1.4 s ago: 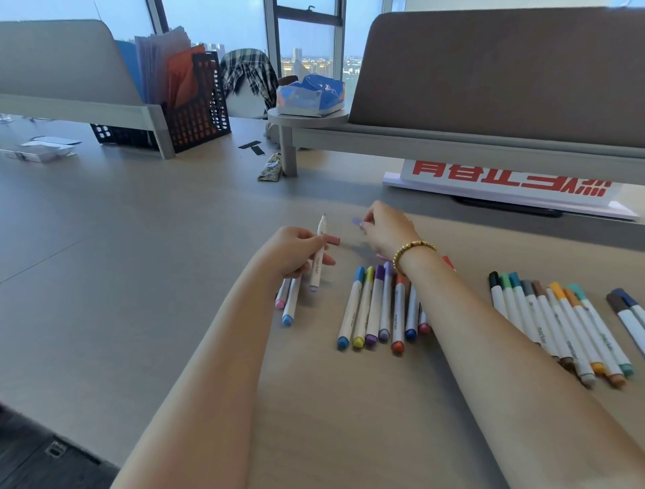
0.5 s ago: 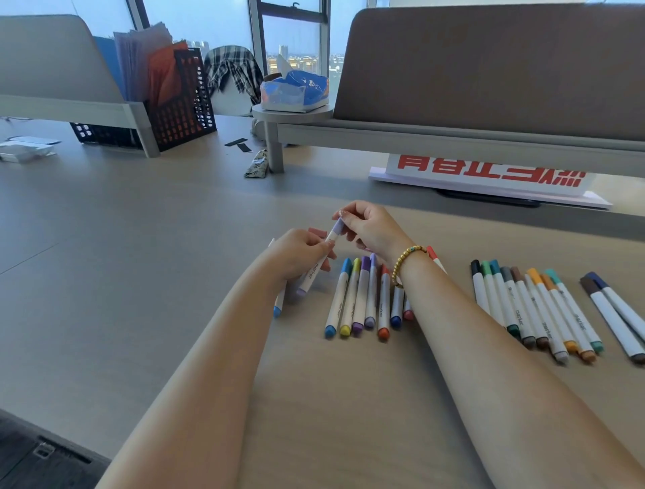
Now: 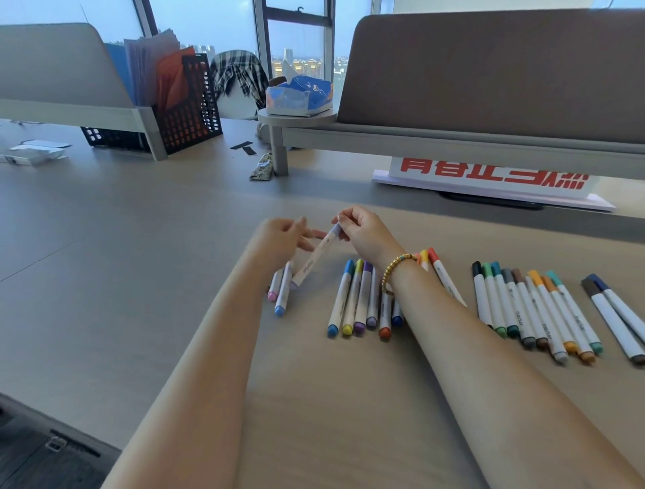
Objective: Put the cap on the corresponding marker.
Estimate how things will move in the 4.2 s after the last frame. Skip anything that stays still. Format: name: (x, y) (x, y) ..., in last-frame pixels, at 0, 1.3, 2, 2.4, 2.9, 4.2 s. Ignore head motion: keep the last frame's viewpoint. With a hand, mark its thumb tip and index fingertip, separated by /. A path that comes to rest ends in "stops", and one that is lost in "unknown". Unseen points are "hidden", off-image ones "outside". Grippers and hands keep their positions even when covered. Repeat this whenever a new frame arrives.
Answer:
lavender marker: (314, 258) (326, 295) stops
lavender marker cap: (336, 230) (337, 263) stops
light blue marker: (284, 287) (305, 261) (322, 252) (325, 254) (326, 256) (318, 288)
light blue marker cap: hidden (382, 238) (359, 216) (357, 220) (352, 226) (332, 260)
left hand: (303, 218)/(314, 238) (306, 249)/(289, 263) (329, 238)/(340, 245) (335, 241)/(342, 246) (336, 241)/(342, 250) (282, 254)/(270, 251)
right hand: (342, 216)/(331, 223) (384, 239)/(393, 231) (372, 215)/(357, 213) (369, 215)/(355, 215) (360, 216)/(346, 221) (359, 235)/(358, 238)

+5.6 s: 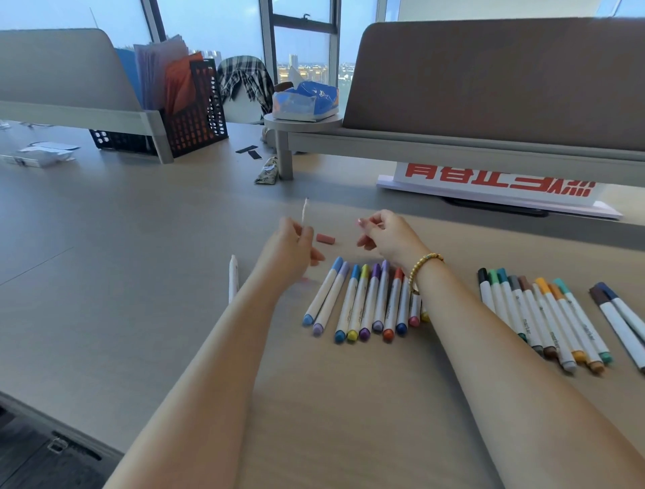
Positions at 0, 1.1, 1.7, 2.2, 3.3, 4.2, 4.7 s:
pink marker: (302, 237) (317, 261) (292, 275) (306, 295) stops
pink marker cap: (363, 223) (340, 234) (318, 248) (327, 269) stops
dusty red marker: (233, 281) (233, 281) (233, 281) (278, 255) (306, 259) (306, 256) (303, 284)
dusty red marker cap: (326, 239) (326, 239) (326, 239) (326, 239) (345, 228) (330, 233) (319, 259)
left hand: (310, 224)/(310, 237) (329, 246)/(337, 264) (242, 256)/(212, 254) (284, 231)/(287, 262) (320, 245)/(327, 259) (320, 243)/(323, 262) (321, 265)/(300, 278)
right hand: (359, 218)/(358, 227) (348, 219)/(333, 223) (321, 238)/(312, 251) (352, 224)/(346, 229) (355, 213)/(342, 221) (336, 226)/(327, 227) (360, 234)/(346, 228)

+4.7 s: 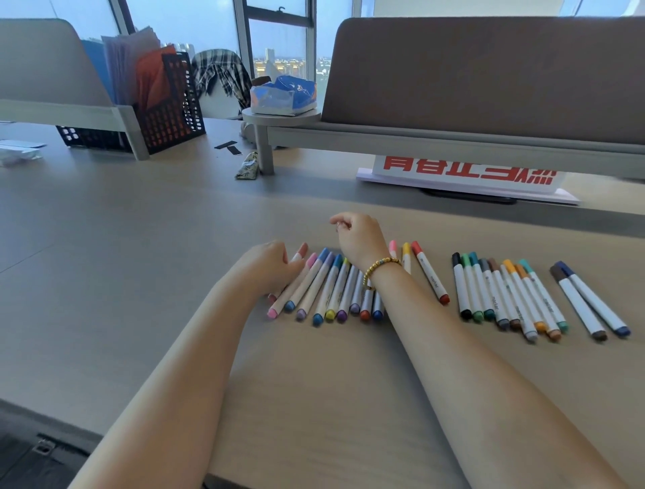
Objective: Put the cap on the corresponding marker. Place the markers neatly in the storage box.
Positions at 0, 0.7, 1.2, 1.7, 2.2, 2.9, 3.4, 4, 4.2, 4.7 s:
clear plastic storage box: hidden outside outside outside outside (525, 190) (468, 213) (480, 223) stops
left hand: (305, 255)/(284, 269) (413, 246)/(402, 245) outside outside outside (477, 196)/(458, 184) (429, 212)/(421, 213) (460, 232)/(453, 228) (451, 249)/(439, 246) (466, 271)/(433, 265)
right hand: (341, 224)/(328, 219) (484, 251)/(463, 245) outside outside outside (549, 236)/(538, 231) (491, 224)/(486, 229) (553, 226)/(535, 223) (566, 242)/(548, 237) (486, 262)/(483, 262)

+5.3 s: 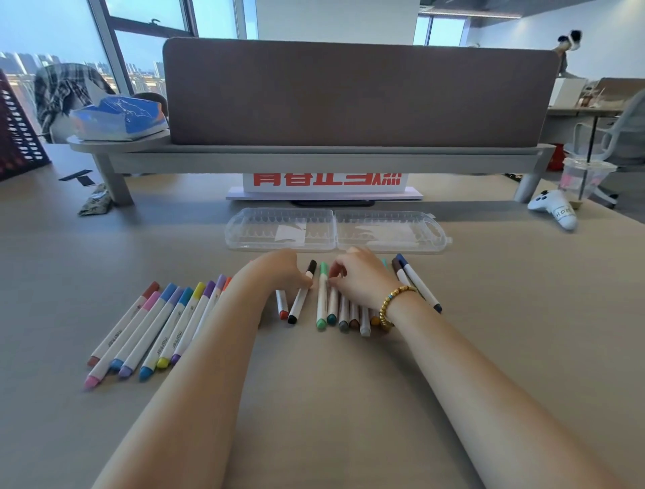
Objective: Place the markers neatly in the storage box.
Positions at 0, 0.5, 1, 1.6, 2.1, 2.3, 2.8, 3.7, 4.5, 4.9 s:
black marker: (302, 292) (304, 288) (317, 285) (332, 279) (328, 278) (315, 269) (232, 221) (237, 226) (249, 230) (245, 234)
dark brown marker: (406, 282) (408, 288) (410, 293) (412, 292) (404, 289) (386, 271) (286, 219) (288, 227) (284, 229) (282, 230)
left hand: (310, 279)/(288, 274) (316, 275)/(296, 279) (339, 281)/(313, 288) (346, 270)/(330, 283) (339, 264)/(325, 283) (322, 247)/(319, 271) (236, 210)/(232, 224) (239, 217)/(233, 230) (252, 218)/(245, 221) (243, 232)/(254, 216)
right hand: (326, 272)/(329, 272) (365, 253)/(358, 258) (395, 259)/(389, 264) (407, 271)/(415, 282) (392, 279)/(406, 285) (375, 259)/(390, 273) (281, 212)/(285, 228) (280, 216)/(286, 228) stops

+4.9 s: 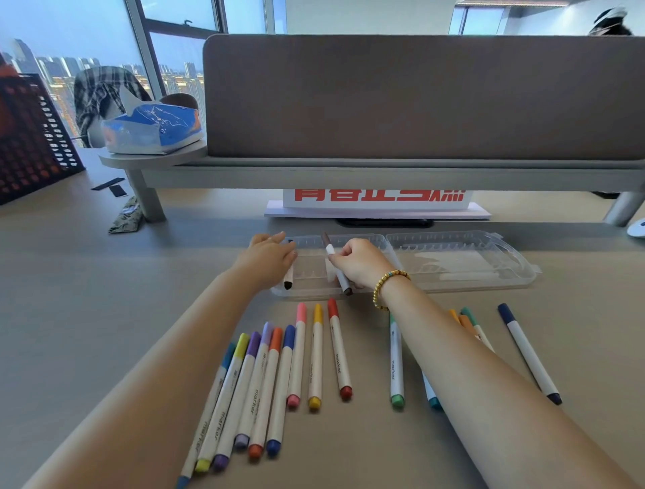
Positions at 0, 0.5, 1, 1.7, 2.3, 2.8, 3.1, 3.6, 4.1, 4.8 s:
dark brown marker: (337, 264) (316, 258) (306, 268) (300, 272) stops
navy marker: (529, 353) (529, 353) (529, 353) (529, 353) (529, 353) (529, 353) (529, 353) (525, 348) (522, 343) (437, 306)
left hand: (287, 260)/(298, 240) (285, 279)/(296, 259) (281, 279)/(290, 260) (285, 270)/(289, 253) (286, 270)/(289, 254) (288, 279)/(292, 258) (288, 273)/(290, 251) (390, 298)/(393, 288) (408, 331)/(399, 315) (323, 312)/(325, 303)
right hand: (330, 249)/(338, 262) (310, 245)/(311, 261) (302, 260)/(307, 266) (298, 266)/(301, 263) (298, 260)/(300, 258) (306, 268)/(297, 253) (314, 278)/(299, 274) (469, 290)/(444, 283) (505, 336)/(522, 332) (428, 298)/(437, 314)

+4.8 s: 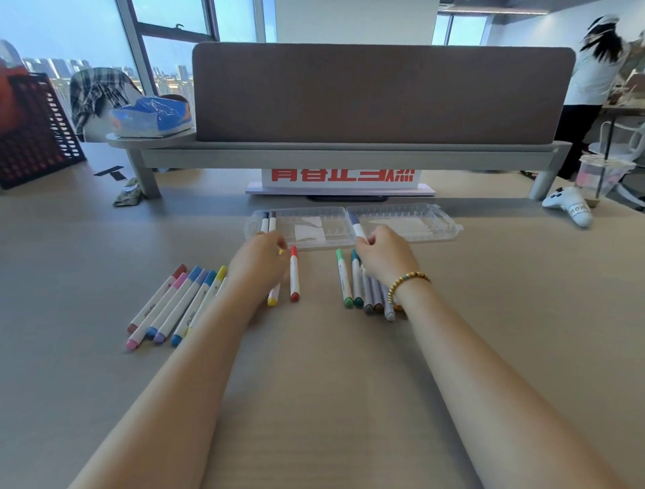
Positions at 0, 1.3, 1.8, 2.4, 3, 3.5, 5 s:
navy marker: (363, 239) (317, 222) (314, 210) (297, 216) (291, 219) (284, 225) (275, 228)
royal blue marker: hidden (267, 234) (279, 221) (279, 228) (280, 227) (279, 227) (268, 228)
left hand: (282, 246)/(285, 243) (270, 222)/(260, 231) (280, 212)/(271, 217) (281, 221)/(281, 217) (272, 242)/(285, 229) (268, 240)/(284, 226) (193, 280)/(185, 286)
right hand: (358, 235)/(365, 247) (316, 216)/(317, 229) (310, 209)/(312, 214) (294, 213)/(297, 219) (289, 213)/(292, 215) (286, 224)/(290, 226) (204, 284)/(212, 279)

